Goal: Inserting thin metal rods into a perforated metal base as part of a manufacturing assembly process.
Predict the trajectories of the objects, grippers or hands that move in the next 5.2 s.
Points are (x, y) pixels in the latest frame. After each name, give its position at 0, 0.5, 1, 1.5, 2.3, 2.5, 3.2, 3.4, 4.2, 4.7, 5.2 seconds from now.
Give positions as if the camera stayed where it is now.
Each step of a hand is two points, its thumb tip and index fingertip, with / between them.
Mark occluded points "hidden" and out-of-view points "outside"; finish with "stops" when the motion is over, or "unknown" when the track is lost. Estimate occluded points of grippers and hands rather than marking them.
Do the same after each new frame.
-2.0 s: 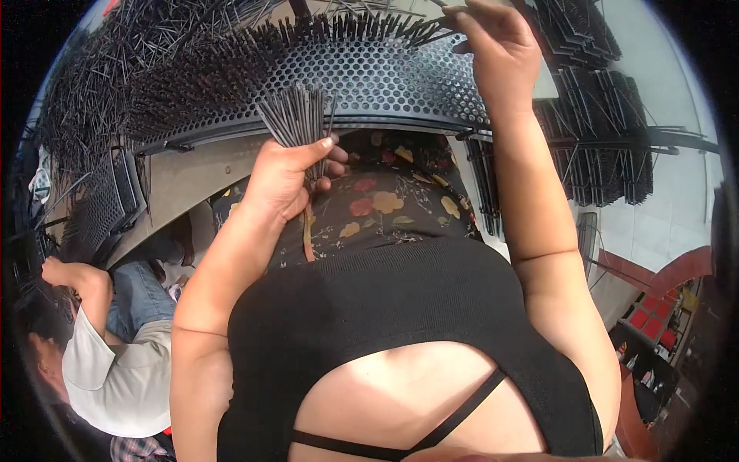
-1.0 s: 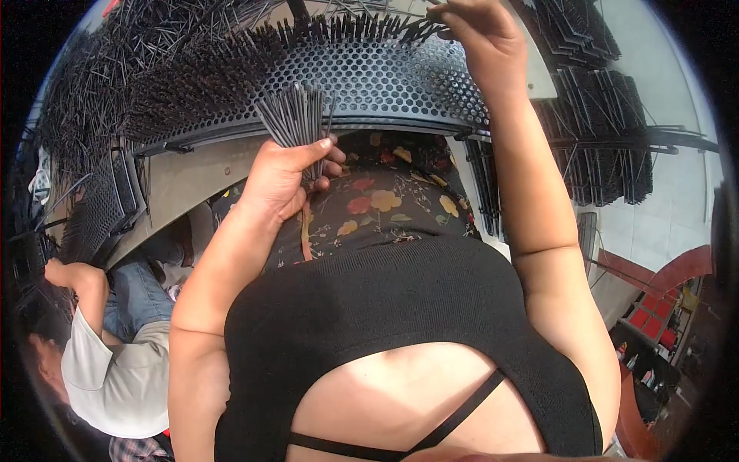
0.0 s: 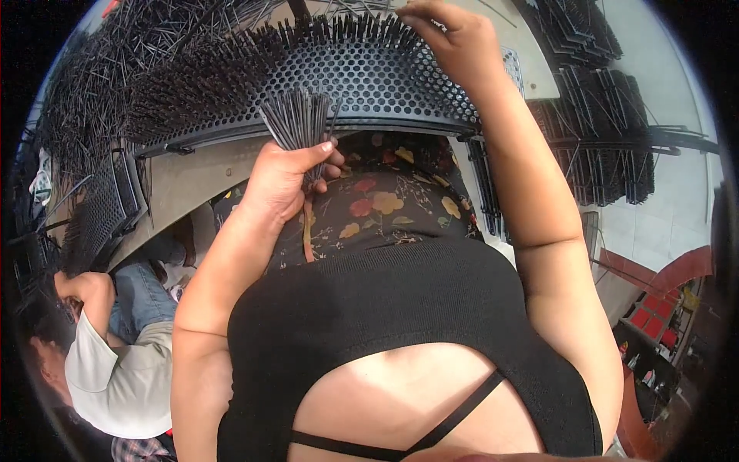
bundle of thin dark metal rods: (301, 124) (302, 125) (316, 120) (308, 119) (294, 123) (282, 124) stops
left hand: (328, 144)/(330, 143) (331, 146)/(338, 153) (350, 144)/(352, 133) (328, 137)/(346, 131) (329, 143)/(334, 132) (317, 143)/(319, 132) (311, 145)/(316, 143) (312, 144)/(317, 142) (311, 146)/(315, 143) (308, 142)/(316, 138) (307, 140)/(318, 133)
right hand: (409, 18)/(408, 10) (397, 24)/(388, 6) (358, 115)/(353, 90) (441, 18)/(465, 5) (330, 109)/(327, 78) (324, 107)/(321, 83) (342, 14)/(353, 7) (336, 12)/(349, 5) (296, 20)/(299, 11) (305, 14)/(300, 1) (300, 21)/(287, 4)

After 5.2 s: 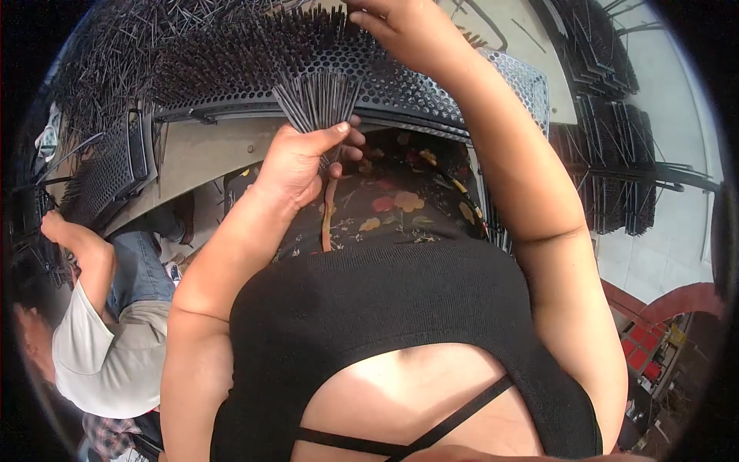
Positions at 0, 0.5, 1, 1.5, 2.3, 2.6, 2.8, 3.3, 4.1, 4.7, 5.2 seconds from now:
bundle of thin dark metal rods: (319, 105) (322, 100) (326, 109) (324, 110) (329, 111) (329, 115) (327, 112) (331, 114) (317, 108) stops
left hand: (343, 126)/(352, 122) (356, 118)/(363, 115) (355, 130)/(366, 125) (351, 130)/(363, 129) (365, 137)/(370, 123) (364, 138)/(370, 124) (364, 138)/(372, 128) (367, 141)/(375, 127) (346, 130)/(352, 131) stops
right hand: (358, 10)/outside (362, 78)/(361, 62) (415, 17)/(417, 9) (386, 20)/(381, 7) (378, 100)/(378, 66) (377, 102)/(375, 71) (379, 99)/(376, 70) (378, 101)/(377, 74) (477, 29)/(486, 23) (457, 27)/(464, 20) (460, 28)/(465, 22)

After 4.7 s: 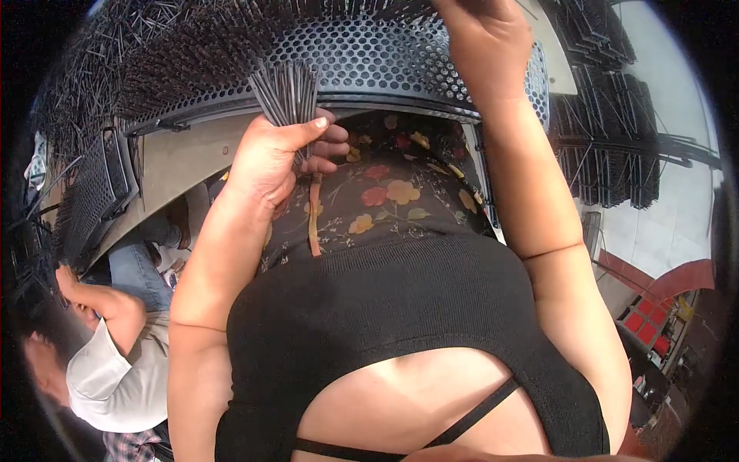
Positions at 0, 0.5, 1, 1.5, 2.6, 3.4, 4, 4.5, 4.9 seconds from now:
bundle of thin dark metal rods: (289, 97) (287, 96) (290, 95) (291, 95) (287, 103) (309, 106) (310, 93) (329, 120) (328, 115)
left hand: (324, 119)/(328, 117) (323, 120)/(327, 118) (324, 119)/(328, 118) (323, 119)/(327, 117) (317, 121)/(329, 121) (345, 127)/(356, 124) (331, 104)/(356, 110) (358, 139)/(366, 132) (371, 190)/(380, 164)
right hand: outside outside outside outside outside (446, 17)/(448, 3) (458, 7)/outside (419, 30)/(418, 8) (322, 167)/(333, 152)

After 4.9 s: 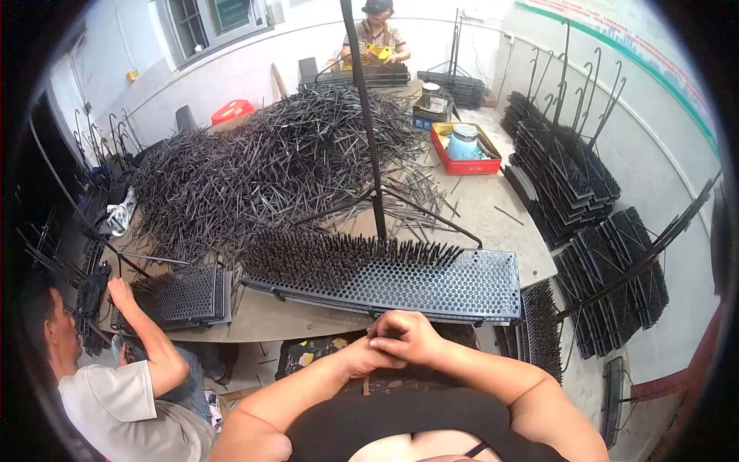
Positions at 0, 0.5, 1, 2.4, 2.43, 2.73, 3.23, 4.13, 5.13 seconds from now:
bundle of thin dark metal rods: (380, 313) (380, 309) (383, 308) (360, 299) stops
left hand: (402, 362)/(410, 347) (393, 324)/(397, 324) (396, 323)/(400, 322) (375, 314)/(378, 313) stops
right hand: (374, 342)/(382, 334) (425, 288)/(434, 267) (464, 261)/(473, 251) (384, 238)/(387, 228) (383, 238)/(386, 228) (382, 241)/(383, 231) (378, 294)/(379, 274) (424, 241)/(429, 234) (401, 243)/(401, 231)

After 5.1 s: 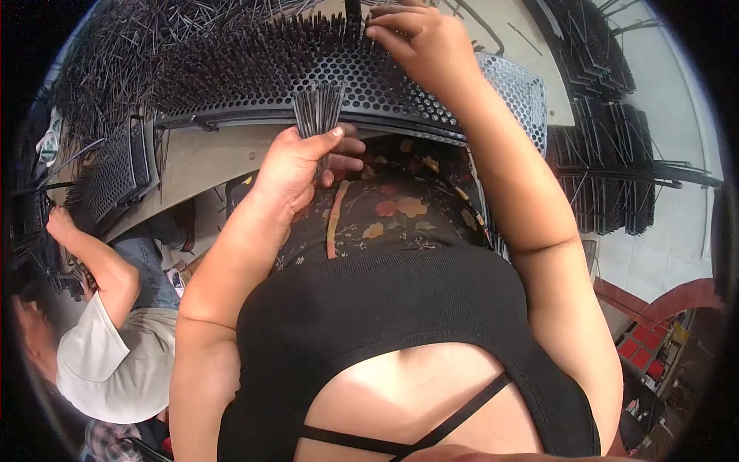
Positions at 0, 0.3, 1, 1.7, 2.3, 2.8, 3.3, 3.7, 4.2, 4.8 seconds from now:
bundle of thin dark metal rods: (318, 113) (324, 119) (323, 117) (321, 121) (319, 119) (320, 117) (318, 117) (318, 120) (320, 121) (337, 119)
left hand: (340, 130)/(348, 131) (350, 139)/(355, 134) (347, 133)/(352, 128) (342, 135)/(348, 138) (340, 134)/(347, 137) (341, 132)/(347, 135) (341, 134)/(345, 136) (340, 136)/(345, 139) (341, 134)/(345, 139) (364, 137)/(371, 139)
right hand: (375, 29)/(375, 13) (340, 111)/(341, 85) (363, 96)/(364, 78) (453, 40)/(457, 34) (452, 43)/(457, 35) (449, 33)/(456, 26) (403, 43)/(402, 30) (400, 30)/(401, 20) (417, 31)/(419, 20) (366, 112)/(363, 86)

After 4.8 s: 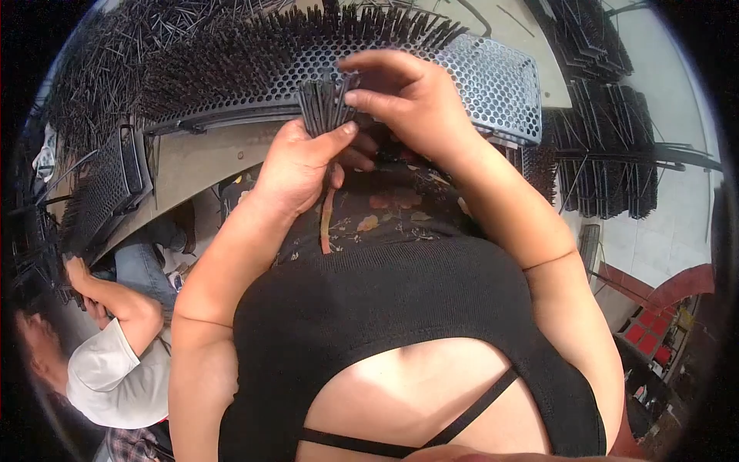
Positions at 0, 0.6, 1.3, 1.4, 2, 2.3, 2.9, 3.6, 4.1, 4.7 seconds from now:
bundle of thin dark metal rods: (323, 109) (331, 110) (321, 108) (322, 108) (320, 110) (321, 109) (321, 109) (320, 109) (320, 113) (294, 115)
left hand: (353, 125)/(362, 127) (366, 130)/(375, 126) (349, 127)/(354, 125) (349, 129)/(353, 127) (347, 129)/(352, 128) (348, 130)/(353, 129) (346, 129)/(350, 127) (341, 125)/(350, 126) (338, 125)/(349, 127) (320, 123)/(327, 126)
right hand: (353, 99)/(348, 72) (390, 94)/(388, 76) (490, 28)/(495, 21) (480, 29)/(485, 22) (478, 28)/(482, 21) (477, 22)/(478, 17) (466, 29)/(470, 21) (437, 17)/(434, 2) (413, 50)/(416, 26) (344, 75)/(344, 60)

